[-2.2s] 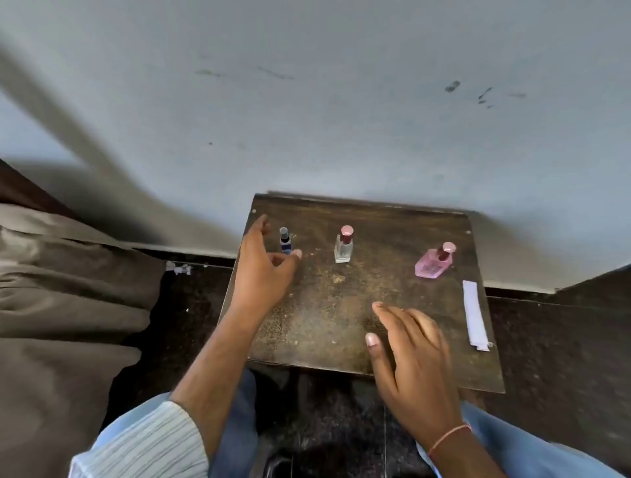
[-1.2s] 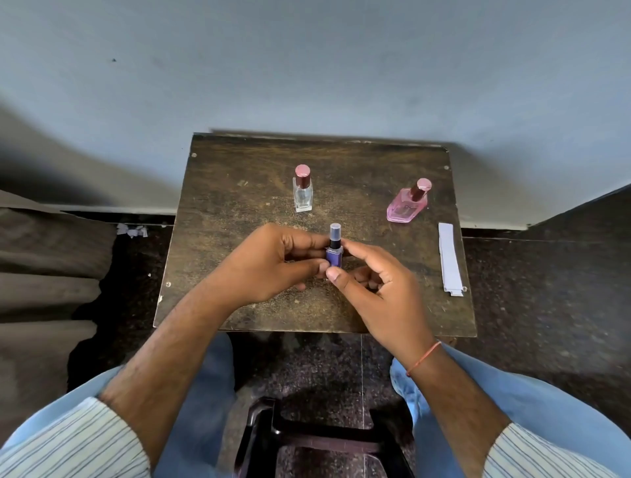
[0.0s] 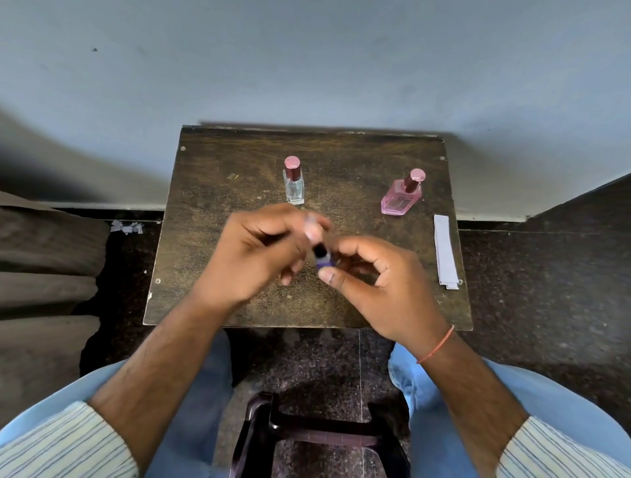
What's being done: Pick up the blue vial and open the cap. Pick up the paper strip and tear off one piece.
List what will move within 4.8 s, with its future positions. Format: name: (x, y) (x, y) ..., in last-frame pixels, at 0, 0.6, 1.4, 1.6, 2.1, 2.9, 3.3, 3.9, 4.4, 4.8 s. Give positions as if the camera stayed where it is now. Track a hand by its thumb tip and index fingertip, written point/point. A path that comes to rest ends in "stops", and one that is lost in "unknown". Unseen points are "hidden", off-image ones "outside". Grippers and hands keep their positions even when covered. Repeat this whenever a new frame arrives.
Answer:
small clear plastic cap: (312, 222) (266, 243) hidden hidden hidden hidden hidden hidden hidden hidden
stapled bundle of white paper strips: (445, 251) (445, 251) (446, 251) (460, 246) (395, 214) (348, 231) (356, 232) (356, 235) (345, 239) (346, 256)
left hand: (316, 227)/(326, 224) (273, 253)/(279, 235) (296, 210)/(289, 242) (294, 212)/(286, 245) (318, 219)/(319, 227) (335, 230)/(341, 232) (327, 241)/(342, 222) (324, 242)/(340, 230) (332, 237)/(343, 230) (337, 242)/(336, 240)
right hand: (328, 274)/(330, 254) (329, 269)/(330, 248) (429, 260)/(456, 227) (452, 249)/(462, 233) (388, 231)/(396, 208) (355, 247)/(358, 223) (365, 240)/(363, 218) (366, 238)/(357, 217) (350, 255)/(350, 227) (354, 248)/(354, 232)

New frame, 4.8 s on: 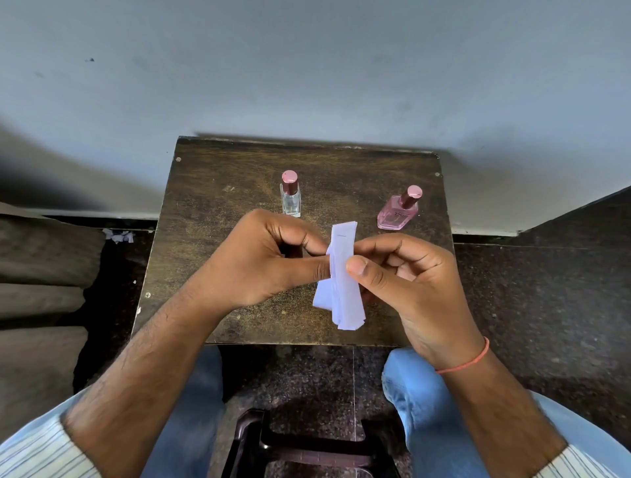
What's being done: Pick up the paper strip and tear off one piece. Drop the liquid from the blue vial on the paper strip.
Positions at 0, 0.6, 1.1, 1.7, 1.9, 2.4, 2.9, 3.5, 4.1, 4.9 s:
small blue spray vial: (324, 277) (324, 277) (324, 277) (324, 277) (324, 277) (324, 277) (324, 277) (365, 268) (380, 270) (379, 274)
stapled bundle of white paper strips: (344, 276) (333, 288) (352, 305) (365, 302) (386, 288) (394, 288) hidden hidden hidden hidden
single white paper strip: (322, 294) (312, 298) (302, 277) (290, 253) (287, 229) (291, 244) (288, 255) (310, 255) (342, 278) (337, 275)
left hand: (334, 259)/(333, 257) (337, 277)/(309, 277) (336, 270)/(347, 239) (329, 245)/(333, 241) (311, 229)/(315, 223) (299, 228)/(316, 213) (299, 236)/(306, 239) (316, 238)/(323, 242) (332, 264)/(335, 257) (332, 260)/(346, 242)
right hand: (351, 266)/(352, 250) (342, 274)/(344, 271) (345, 274)/(344, 279) (362, 267)/(358, 272) (381, 252)/(379, 257) (395, 260)/(396, 269) (333, 290)/(336, 253) (357, 254)/(345, 250) (367, 235)/(350, 252) (377, 231)/(353, 256)

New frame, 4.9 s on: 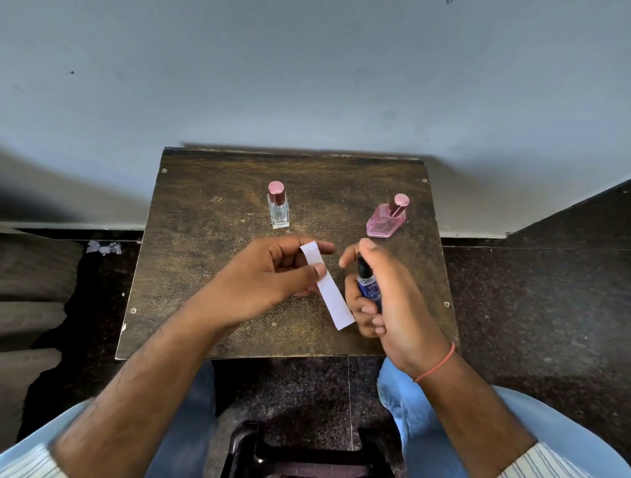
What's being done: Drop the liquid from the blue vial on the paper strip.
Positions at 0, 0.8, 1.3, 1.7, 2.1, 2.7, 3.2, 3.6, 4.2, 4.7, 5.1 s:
small blue spray vial: (369, 284) hidden hidden hidden hidden hidden hidden hidden hidden (350, 277) (349, 276)
single white paper strip: (327, 286) (327, 303) (324, 303) (324, 305) (325, 306) (323, 306) (320, 306) (307, 310) (293, 317) (292, 295) (294, 303)
left hand: (321, 270)/(335, 252) (332, 287)/(337, 266) (331, 287)/(337, 263) (331, 287)/(336, 264) (332, 286)/(338, 262) (332, 288)/(338, 262) (329, 288)/(336, 263) (321, 290)/(330, 264) (312, 292)/(322, 264) (305, 283)/(310, 255) (291, 283)/(293, 251)
right hand: (365, 241)/(342, 266) (338, 262)/(331, 250) (340, 261)/(332, 252) (339, 261)/(331, 252) (337, 261)/(332, 250) (345, 264)/(337, 248) (343, 262)/(331, 251) (329, 263)/(320, 250) (327, 266)/(310, 256) (316, 271)/(313, 267) (316, 272)/(315, 275)

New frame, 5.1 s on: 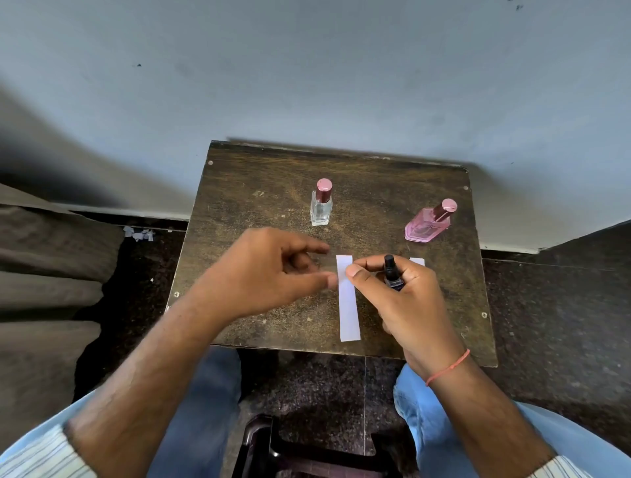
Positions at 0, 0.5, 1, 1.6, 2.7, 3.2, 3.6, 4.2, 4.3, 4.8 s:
small blue spray vial: (393, 277) (389, 278) (327, 261) (285, 231) (285, 237) (286, 243) (346, 281) (345, 272) (345, 271) (310, 272)
small clear plastic cap: hidden (291, 265) (233, 192) (239, 202) (253, 210) (251, 210) (290, 227) (311, 243) (310, 243) (286, 253)
single white paper strip: (348, 298) (343, 295) (263, 282) (230, 254) (239, 255) (235, 267) stops
left hand: (334, 279)/(335, 248) (299, 276)/(304, 250) (239, 194)/(237, 181) (243, 206)/(243, 194) (260, 210)/(260, 203) (257, 209)/(258, 201) (286, 228)/(293, 220) (305, 246)/(314, 233) (302, 247)/(311, 235) (280, 259)/(289, 244)
right hand: (357, 271)/(355, 273) (352, 272)/(351, 273) (291, 256)/(292, 266) (267, 224)/(272, 235) (265, 227)/(277, 229) (266, 241)/(270, 233) (330, 284)/(328, 276) (333, 277)/(334, 252) (331, 276)/(332, 250) (299, 281)/(298, 256)

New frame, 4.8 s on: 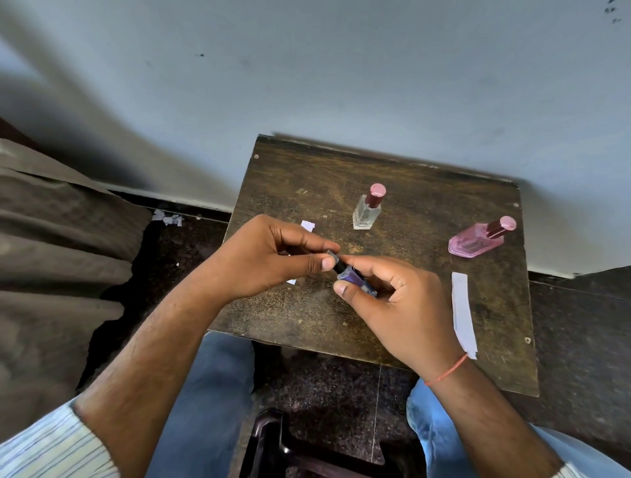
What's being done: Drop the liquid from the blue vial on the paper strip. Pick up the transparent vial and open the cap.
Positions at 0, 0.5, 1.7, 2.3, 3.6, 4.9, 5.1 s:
small blue spray vial: (353, 277) (344, 259) (317, 227) (306, 215) stops
small clear plastic cap: (331, 256) (327, 242) (323, 217) (306, 203) (307, 197) stops
stapled bundle of white paper strips: (463, 314) (463, 314) (463, 314) (463, 314) (463, 314) (460, 305) (461, 300)
single white paper strip: (307, 228) (307, 228) (293, 250) (293, 253) (301, 254) stops
left hand: (328, 262)/(335, 247) (301, 248)/(295, 214) (308, 258)/(311, 203) (307, 263)/(296, 204) (291, 264)/(288, 202) (440, 298)/(433, 291) (437, 296)/(432, 290)
right hand: (342, 285)/(343, 260) (335, 267)/(336, 248) (316, 235)/(322, 217) (310, 221)/(309, 199) (330, 262)/(331, 241) (463, 310)/(462, 293) (446, 304)/(466, 298)

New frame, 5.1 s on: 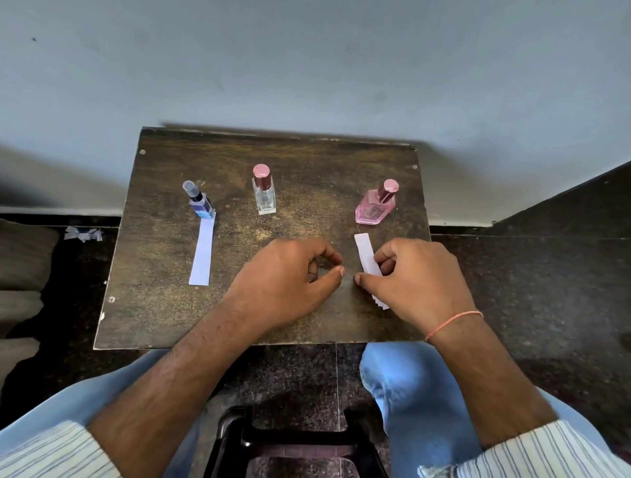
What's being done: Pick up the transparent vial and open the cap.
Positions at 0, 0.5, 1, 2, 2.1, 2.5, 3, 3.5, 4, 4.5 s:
stapled bundle of white paper strips: (370, 266) (349, 274) (323, 262) (318, 244) (319, 244) (315, 239) (317, 238) (322, 236) (321, 237) (314, 267)
left hand: (341, 267)/(339, 261) (326, 262)/(324, 264) (323, 235)/(328, 262) (312, 236)/(327, 240) (311, 236)/(325, 237) (307, 233)/(320, 234) (305, 230)/(321, 233) (304, 237)/(319, 228) (302, 233)/(311, 226) (306, 240)/(313, 233)
right hand: (356, 273)/(376, 263) (349, 267)/(349, 261) (334, 252)/(333, 250) (309, 264)/(319, 226) (314, 261)/(320, 224) (316, 255)/(318, 225) (318, 257)/(319, 225) (326, 251)/(326, 220) (324, 257)/(325, 222) (322, 249)/(317, 231)

